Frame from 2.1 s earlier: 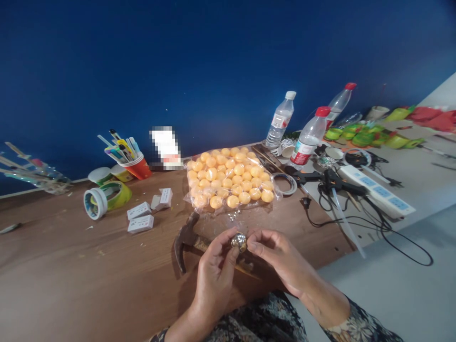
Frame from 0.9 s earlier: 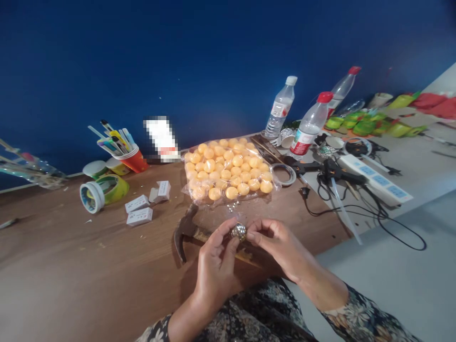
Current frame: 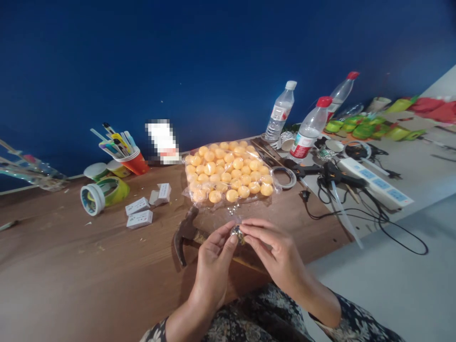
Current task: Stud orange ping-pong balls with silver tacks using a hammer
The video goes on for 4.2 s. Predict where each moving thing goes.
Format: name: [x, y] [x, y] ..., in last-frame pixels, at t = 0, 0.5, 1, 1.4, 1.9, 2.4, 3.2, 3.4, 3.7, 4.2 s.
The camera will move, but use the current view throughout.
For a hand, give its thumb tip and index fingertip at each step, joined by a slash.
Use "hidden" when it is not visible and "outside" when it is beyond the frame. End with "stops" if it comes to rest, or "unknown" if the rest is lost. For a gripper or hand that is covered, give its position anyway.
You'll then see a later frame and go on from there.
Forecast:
orange ping-pong ball studded with silver tacks: [237, 234] [236, 235] [233, 236] [222, 237] [222, 239] [225, 232] [232, 235] [233, 235] [236, 237] [238, 236]
left hand: [237, 234]/[235, 224] [232, 235]/[233, 222] [229, 237]/[231, 223] [213, 236]/[214, 225] [213, 239]/[215, 232] [217, 230]/[219, 222] [224, 232]/[225, 225] [225, 232]/[227, 226] [230, 234]/[229, 227] [233, 234]/[231, 227]
right hand: [250, 237]/[239, 230] [245, 234]/[238, 229] [246, 239]/[235, 225] [250, 208]/[245, 210] [244, 206]/[241, 210] [251, 209]/[247, 211] [243, 230]/[241, 230] [244, 230]/[239, 226] [247, 231]/[241, 229] [248, 232]/[241, 233]

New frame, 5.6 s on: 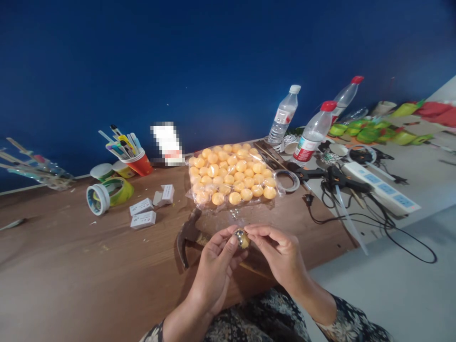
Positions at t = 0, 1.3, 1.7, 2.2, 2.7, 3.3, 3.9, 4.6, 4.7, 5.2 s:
orange ping-pong ball studded with silver tacks: [242, 239] [242, 238] [241, 238] [241, 239] [240, 239] [238, 237] [240, 241] [230, 248] [231, 247] [226, 242]
left hand: [237, 236]/[237, 231] [236, 234]/[238, 229] [235, 236]/[237, 229] [236, 236]/[237, 230] [237, 237]/[237, 230] [231, 236]/[232, 228] [234, 235]/[235, 230] [226, 239]/[228, 234] [225, 238]/[227, 233] [216, 235]/[222, 229]
right hand: [253, 234]/[248, 236] [252, 239]/[243, 236] [250, 245]/[244, 232] [250, 247]/[243, 233] [250, 248]/[241, 237] [242, 246]/[240, 228] [241, 249]/[239, 231] [247, 216]/[241, 216] [240, 214]/[236, 216] [237, 219]/[236, 222]

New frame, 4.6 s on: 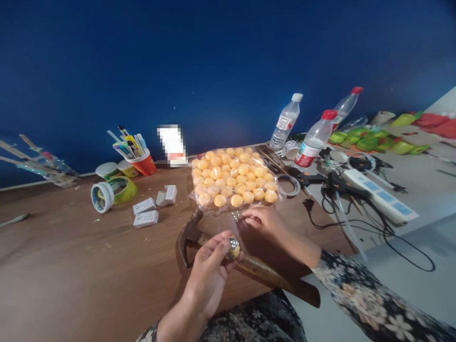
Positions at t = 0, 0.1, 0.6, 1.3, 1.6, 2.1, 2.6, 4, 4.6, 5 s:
orange ping-pong ball studded with silver tacks: [232, 248] [233, 247] [228, 242] [234, 232] [236, 233] [239, 234] stops
left hand: [229, 238]/[230, 234] [227, 238]/[230, 233] [219, 235]/[225, 229] [226, 227]/[230, 222] [229, 228]/[232, 223] [233, 228]/[236, 225] [235, 228]/[236, 226] [237, 232]/[234, 227] stops
right hand: [249, 218]/[243, 217] [242, 215]/[238, 218] [238, 220]/[238, 224] [245, 234]/[246, 237] [244, 235]/[243, 239] [246, 234]/[248, 237] [246, 234]/[249, 237] [247, 237]/[250, 244] [246, 238]/[249, 242] [249, 238]/[253, 243]

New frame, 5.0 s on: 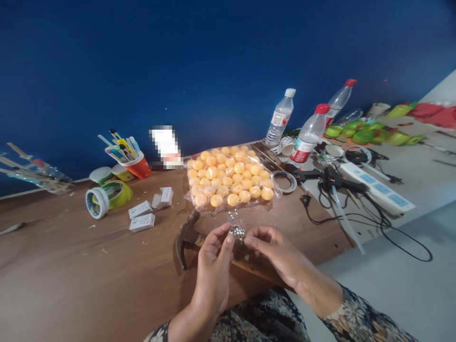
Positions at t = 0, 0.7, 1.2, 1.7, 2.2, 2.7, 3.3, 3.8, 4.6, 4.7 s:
left hand: [231, 234]/[229, 227] [230, 232]/[230, 222] [237, 233]/[234, 221] [240, 232]/[238, 225] [241, 230]/[237, 223] [238, 232]/[235, 224] [240, 235]/[236, 225] stops

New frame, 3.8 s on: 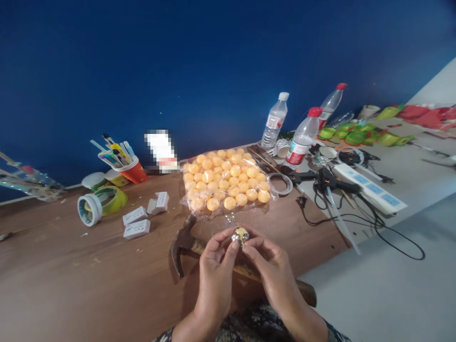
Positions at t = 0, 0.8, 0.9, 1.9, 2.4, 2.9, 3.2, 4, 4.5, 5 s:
orange ping-pong ball studded with silver tacks: [241, 237] [243, 238] [243, 238] [239, 239] [233, 245] [223, 250] [223, 247] [224, 248] [229, 255] [215, 275]
left hand: [237, 241]/[233, 231] [240, 242]/[235, 232] [240, 242]/[235, 231] [235, 241]/[233, 229] [228, 244]/[227, 234] [216, 248]/[217, 239] [217, 246]/[216, 238] [218, 247]/[218, 240] [223, 253]/[223, 245] [208, 273]/[211, 262]
right hand: [244, 247]/[244, 252] [247, 246]/[248, 252] [247, 246]/[250, 251] [246, 249]/[243, 233] [247, 254]/[242, 231] [236, 218]/[234, 222] [237, 216]/[237, 222] [237, 217]/[235, 220] [238, 214]/[234, 216] [180, 225]/[174, 232]

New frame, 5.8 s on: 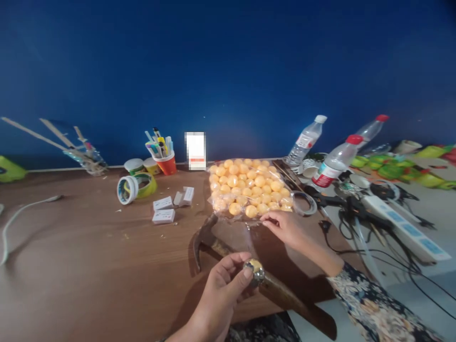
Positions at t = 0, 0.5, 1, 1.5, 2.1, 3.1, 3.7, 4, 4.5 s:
orange ping-pong ball studded with silver tacks: [254, 272] [251, 263] [250, 253] [249, 249] [251, 251] [258, 251] stops
left hand: [252, 268]/[248, 259] [248, 257]/[245, 251] [247, 251]/[243, 242] [248, 249]/[242, 241] [249, 250]/[245, 241] [259, 251]/[252, 241] stops
right hand: [264, 222]/[260, 222] [261, 224]/[258, 226] [265, 248]/[264, 246] [278, 246]/[275, 247] [271, 255]/[267, 261] [264, 256]/[266, 261] [267, 252]/[270, 263] [268, 254]/[270, 264] [270, 255]/[271, 266]

